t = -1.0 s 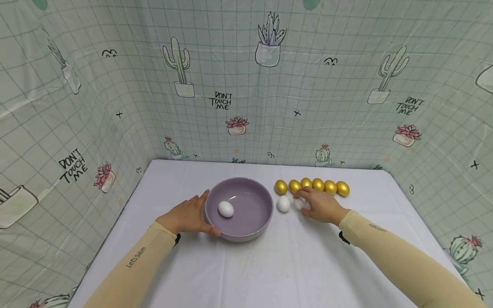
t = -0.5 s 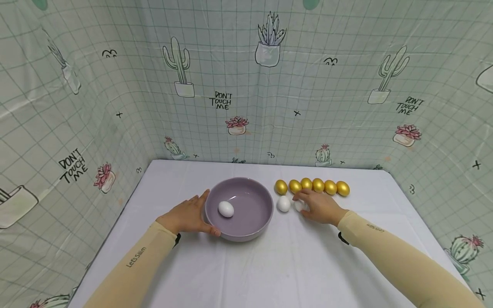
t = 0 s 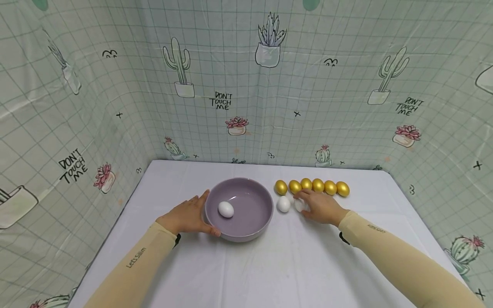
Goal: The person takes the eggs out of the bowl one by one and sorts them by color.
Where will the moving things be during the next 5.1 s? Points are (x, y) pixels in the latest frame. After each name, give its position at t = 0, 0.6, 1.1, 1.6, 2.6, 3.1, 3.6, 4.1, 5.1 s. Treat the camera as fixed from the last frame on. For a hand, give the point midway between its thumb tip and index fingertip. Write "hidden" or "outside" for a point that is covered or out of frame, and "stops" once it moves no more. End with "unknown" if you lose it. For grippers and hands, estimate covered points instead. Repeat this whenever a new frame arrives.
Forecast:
right hand: (299, 205) (301, 201) (290, 189) (263, 187) (238, 197) (228, 206) (228, 212) (231, 213) (233, 211)

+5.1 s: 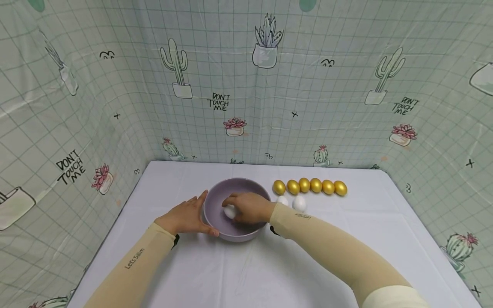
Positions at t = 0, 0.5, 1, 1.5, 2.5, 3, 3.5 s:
white egg: (230, 210) (241, 202) (256, 198) (278, 196) (308, 196) (315, 199) hidden
right hand: (231, 212) (241, 203) (255, 198) (277, 196) (306, 198) (314, 198) unknown

